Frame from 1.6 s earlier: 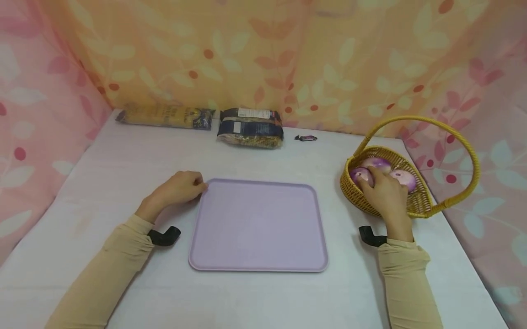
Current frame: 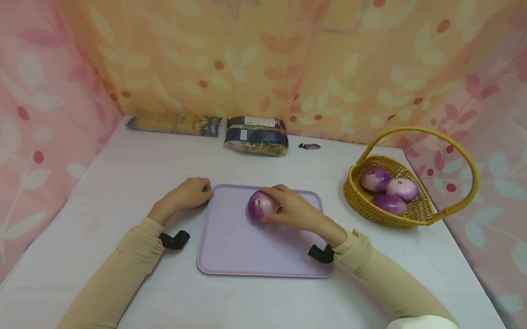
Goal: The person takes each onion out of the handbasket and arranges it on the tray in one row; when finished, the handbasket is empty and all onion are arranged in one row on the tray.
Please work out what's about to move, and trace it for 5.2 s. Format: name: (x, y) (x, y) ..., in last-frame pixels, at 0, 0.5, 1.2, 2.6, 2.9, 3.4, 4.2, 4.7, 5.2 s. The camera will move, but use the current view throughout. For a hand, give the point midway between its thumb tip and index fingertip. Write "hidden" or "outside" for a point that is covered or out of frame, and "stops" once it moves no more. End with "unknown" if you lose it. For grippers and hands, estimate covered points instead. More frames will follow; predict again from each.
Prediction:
purple and white onion: (262, 207) (225, 211) stops
dark purple onion: (390, 204) (390, 204) (390, 204) (373, 176) (317, 188) (281, 207) (251, 208) stops
right hand: (260, 205) (222, 210) (254, 194) (372, 175) (316, 189) (276, 210) (247, 210) (246, 210) (329, 164)

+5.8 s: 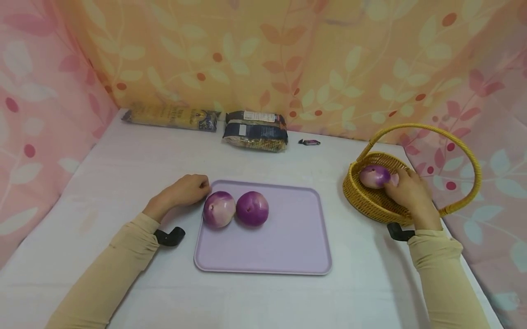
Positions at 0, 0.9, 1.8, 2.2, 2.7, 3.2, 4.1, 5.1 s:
pale lilac onion: (399, 183) (397, 181) (324, 194) (309, 206) (289, 207) (279, 207) stops
right hand: (393, 176) (397, 177) (323, 192) (305, 205) (286, 206) (274, 206) (338, 168) (378, 179)

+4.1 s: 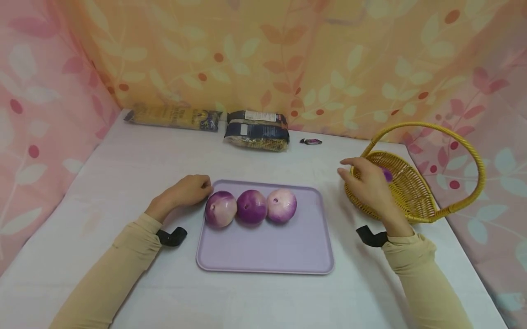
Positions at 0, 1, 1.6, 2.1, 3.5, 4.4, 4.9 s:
purple and cream onion: (383, 175) (381, 180) (376, 170) (344, 184) (309, 205) stops
left hand: (207, 191) (207, 191) (207, 192) (207, 192) (207, 191) (243, 205) (235, 206)
right hand: (340, 167) (381, 178) (377, 166) (339, 186) (303, 205) (286, 207) (295, 204)

